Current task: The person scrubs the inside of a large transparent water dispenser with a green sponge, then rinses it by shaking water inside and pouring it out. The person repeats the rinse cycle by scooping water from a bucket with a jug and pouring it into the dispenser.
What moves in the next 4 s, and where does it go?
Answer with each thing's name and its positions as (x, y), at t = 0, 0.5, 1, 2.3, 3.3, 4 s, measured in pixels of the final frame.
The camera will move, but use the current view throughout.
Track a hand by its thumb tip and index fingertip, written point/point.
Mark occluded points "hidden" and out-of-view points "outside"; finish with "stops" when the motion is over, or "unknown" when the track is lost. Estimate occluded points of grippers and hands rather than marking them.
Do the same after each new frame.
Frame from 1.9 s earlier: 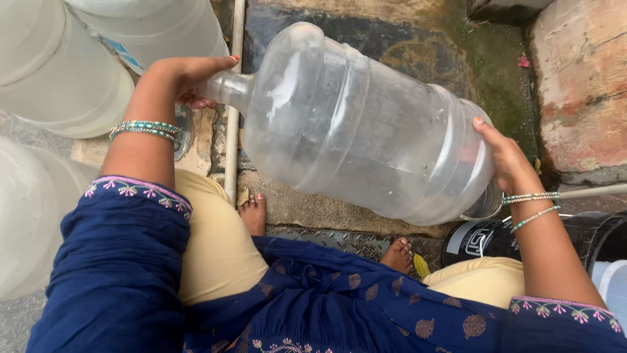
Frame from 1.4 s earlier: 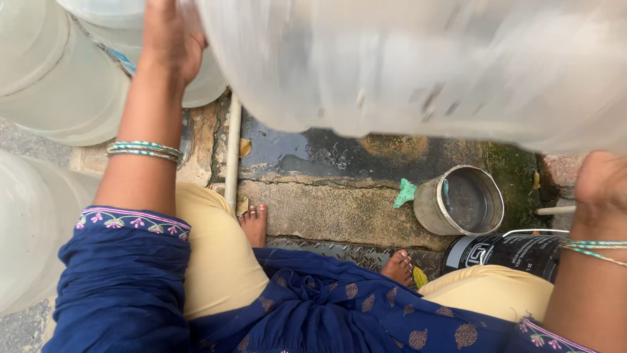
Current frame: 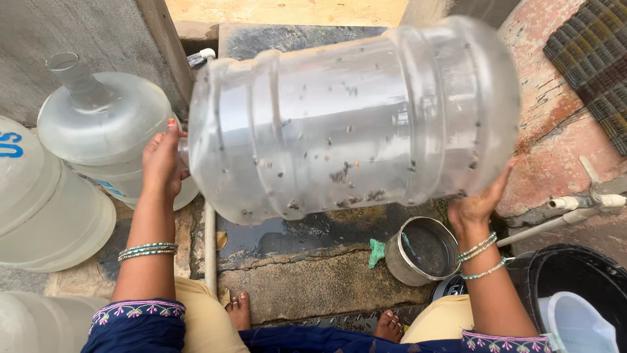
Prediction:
large clear plastic water jug: (348, 126) (327, 178) (364, 128) (332, 137) (349, 122) (315, 143)
left hand: (168, 123)/(176, 136) (194, 154)/(196, 167) (147, 122)/(157, 105) (163, 129)/(175, 138) (131, 114)/(124, 112) (178, 136)/(179, 139)
right hand: (507, 175)/(473, 145) (430, 178)/(428, 172) (493, 180)/(468, 151) (485, 168)/(451, 148) (480, 170)/(462, 144) (424, 163)/(432, 147)

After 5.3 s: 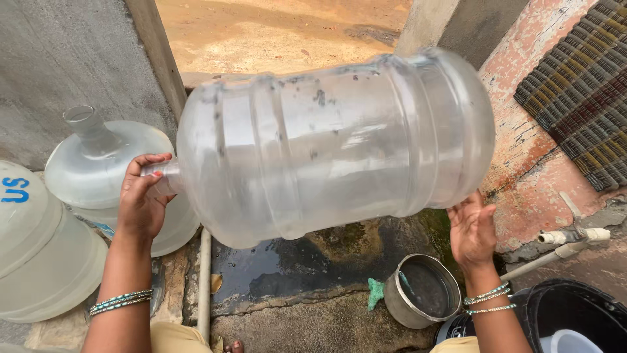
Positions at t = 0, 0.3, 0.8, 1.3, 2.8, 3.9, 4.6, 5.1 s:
large clear plastic water jug: (333, 147) (344, 172) (304, 264) (340, 137) (335, 166) (329, 176) (314, 225) (341, 177)
left hand: (161, 174)/(162, 164) (164, 172)/(164, 172) (207, 214)/(198, 243) (140, 171)/(142, 160) (154, 164)/(168, 171) (144, 170)/(164, 168) (192, 211)/(194, 227) (175, 172)/(196, 176)
right hand: (486, 209)/(458, 179) (477, 210)/(456, 182) (384, 233)/(385, 242) (512, 210)/(480, 172) (483, 204)/(452, 180) (464, 224)/(446, 193) (411, 219)/(408, 208) (481, 223)/(470, 196)

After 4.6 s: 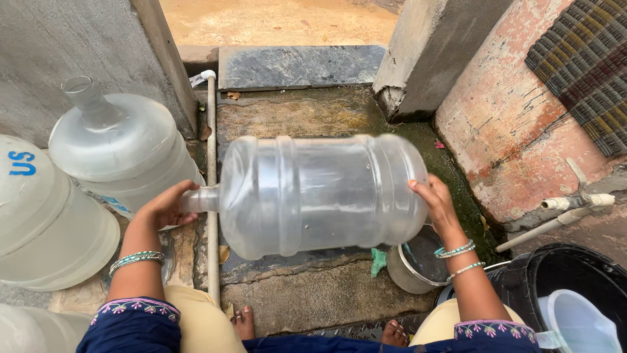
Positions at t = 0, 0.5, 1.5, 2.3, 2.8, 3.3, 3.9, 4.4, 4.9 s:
large clear plastic water jug: (318, 194) (345, 146) (335, 133) (309, 250) (349, 158) (315, 219) (369, 114) (324, 185) (327, 126)
left hand: (198, 183)/(201, 199) (179, 144)/(200, 148) (155, 140)/(162, 132) (207, 190)/(196, 219) (169, 144)/(177, 140) (202, 180)/(203, 211) (139, 147)/(145, 132) (193, 159)/(198, 180) (162, 148)/(162, 135)
right hand: (415, 186)/(412, 177) (485, 187)/(474, 162) (495, 180)/(475, 149) (387, 211)/(386, 221) (483, 187)/(474, 155) (406, 205)/(406, 206) (539, 196)/(528, 141) (445, 188)/(426, 181) (472, 185)/(463, 154)

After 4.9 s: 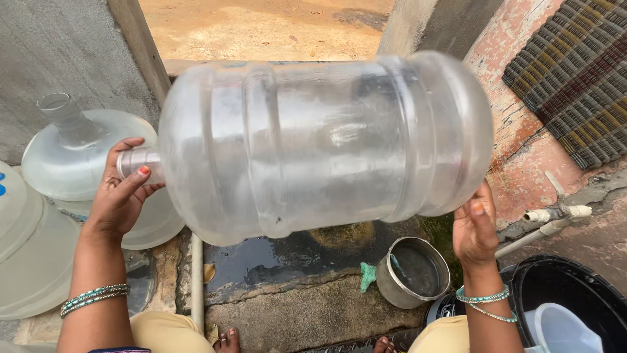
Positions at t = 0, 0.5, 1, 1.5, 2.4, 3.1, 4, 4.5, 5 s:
large clear plastic water jug: (323, 145) (316, 164) (306, 215) (333, 166) (311, 107) (303, 197) (326, 131) (301, 220) (357, 135)
left hand: (148, 168)/(149, 155) (162, 156)/(169, 163) (188, 185)/(189, 195) (157, 154)/(163, 149) (139, 134)/(138, 117) (180, 159)/(182, 182) (148, 138)/(151, 139) (190, 179)/(184, 199) (138, 143)/(146, 126)
right hand: (472, 205)/(460, 172) (471, 201)/(440, 174) (400, 202)/(397, 200) (480, 201)/(450, 178) (476, 142)/(446, 122) (394, 169)/(389, 177) (482, 174)/(471, 149) (387, 189)/(384, 190) (501, 174)/(480, 140)

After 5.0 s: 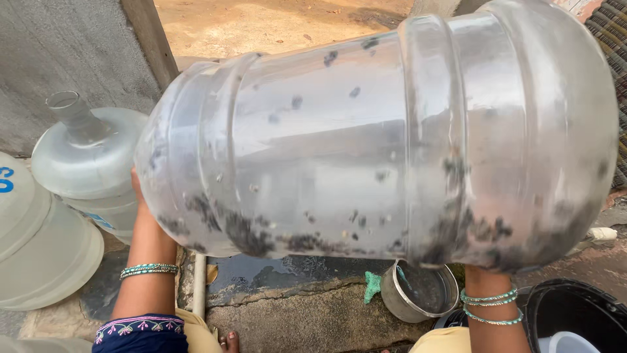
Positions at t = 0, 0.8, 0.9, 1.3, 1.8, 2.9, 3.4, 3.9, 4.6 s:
large clear plastic water jug: (377, 147) (320, 189) (325, 140) (317, 157) (301, 250) (307, 244) (332, 119) (327, 190) (353, 155)
left hand: (146, 145)/(155, 127) (181, 166)/(185, 172) (156, 153)/(160, 141) (137, 134)/(137, 130) (201, 189)/(189, 222) (211, 191)/(193, 208) (125, 136)/(143, 129) (182, 151)/(197, 178) (167, 139)/(185, 132)
right hand: (538, 199)/(512, 158) (433, 199)/(427, 189) (478, 193)/(458, 165) (481, 193)/(451, 168) (385, 215)/(379, 213) (390, 213)/(386, 222) (502, 196)/(488, 156) (451, 191)/(436, 182) (523, 212)/(501, 161)

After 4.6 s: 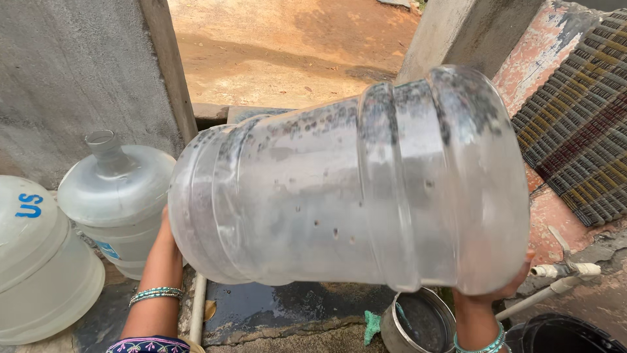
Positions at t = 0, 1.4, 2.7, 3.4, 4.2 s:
large clear plastic water jug: (353, 191) (339, 197) (344, 197) (177, 260) (132, 282)
left hand: (184, 174)/(199, 169) (198, 190)/(220, 200) (163, 177)/(166, 157) (150, 234)/(100, 215) (148, 243)/(116, 229)
right hand: (505, 243)/(484, 199) (495, 238)/(467, 209) (475, 246)/(434, 227) (245, 329)/(250, 326) (250, 333)/(247, 322)

